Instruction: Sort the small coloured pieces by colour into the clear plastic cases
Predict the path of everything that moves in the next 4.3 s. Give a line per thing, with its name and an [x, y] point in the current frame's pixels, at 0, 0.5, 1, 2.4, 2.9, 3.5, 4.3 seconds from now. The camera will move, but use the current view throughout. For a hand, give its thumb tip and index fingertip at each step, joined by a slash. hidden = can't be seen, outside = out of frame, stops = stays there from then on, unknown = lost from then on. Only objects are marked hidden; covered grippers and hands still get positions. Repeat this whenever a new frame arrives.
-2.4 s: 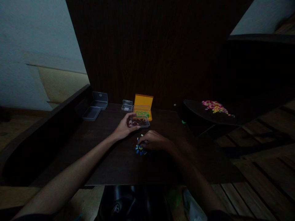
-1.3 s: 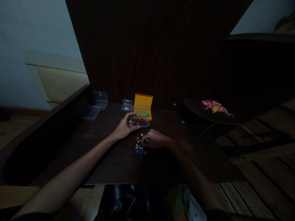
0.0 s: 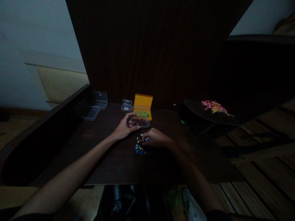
right hand: [144, 145]/[143, 143] [143, 143]/[142, 144] [145, 143]/[140, 142] [144, 133]/[143, 131] [145, 127]/[143, 127] stops

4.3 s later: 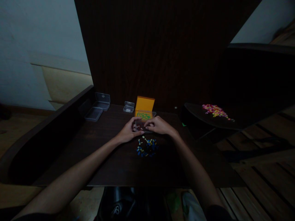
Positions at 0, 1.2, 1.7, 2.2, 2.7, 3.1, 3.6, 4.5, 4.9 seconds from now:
right hand: [147, 128]/[144, 128] [146, 142]/[143, 142] [146, 136]/[145, 136] [144, 127]/[142, 127] [147, 125]/[143, 125] [144, 143]/[141, 142] [141, 145]/[139, 145] [142, 144]/[140, 145] [143, 144]/[141, 143]

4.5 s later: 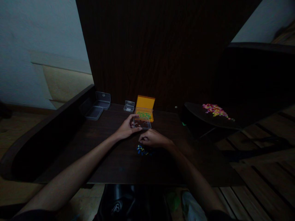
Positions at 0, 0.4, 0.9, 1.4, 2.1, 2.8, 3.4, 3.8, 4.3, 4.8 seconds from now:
right hand: [142, 143]/[140, 144] [143, 143]/[141, 142] [143, 145]/[141, 143] [143, 146]/[141, 145] [142, 147]/[141, 145] [142, 147]/[141, 144] [142, 146]/[141, 146] [145, 135]/[145, 134] [144, 129]/[143, 129] [145, 126]/[143, 126]

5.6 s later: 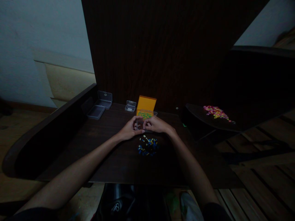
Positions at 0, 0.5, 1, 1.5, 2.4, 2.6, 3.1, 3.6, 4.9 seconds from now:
right hand: [146, 129]/[144, 129] [148, 126]/[145, 127] [143, 142]/[140, 141] [140, 144]/[137, 144] [138, 140]/[136, 142] [140, 140]/[136, 141] stops

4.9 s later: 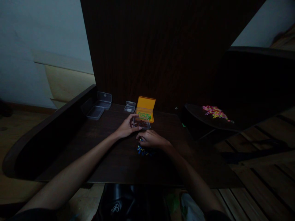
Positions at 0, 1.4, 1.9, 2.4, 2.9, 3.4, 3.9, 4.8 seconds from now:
right hand: [140, 142]/[137, 141] [139, 141]/[137, 141] [141, 141]/[139, 140] [142, 141]/[139, 141] [140, 141]/[137, 139] [139, 141]/[136, 140] [139, 141]/[138, 141] [145, 127]/[142, 127]

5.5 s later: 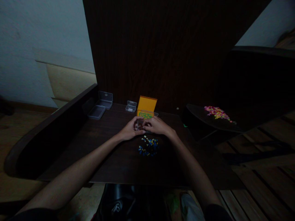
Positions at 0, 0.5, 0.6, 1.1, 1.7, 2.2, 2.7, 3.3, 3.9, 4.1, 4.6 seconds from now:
right hand: [145, 127]/[143, 128] [147, 126]/[144, 126] [148, 125]/[146, 127] [148, 126]/[146, 127] [142, 146]/[140, 146] [144, 148]/[142, 149] [140, 148]/[137, 148] [141, 142]/[139, 143] stops

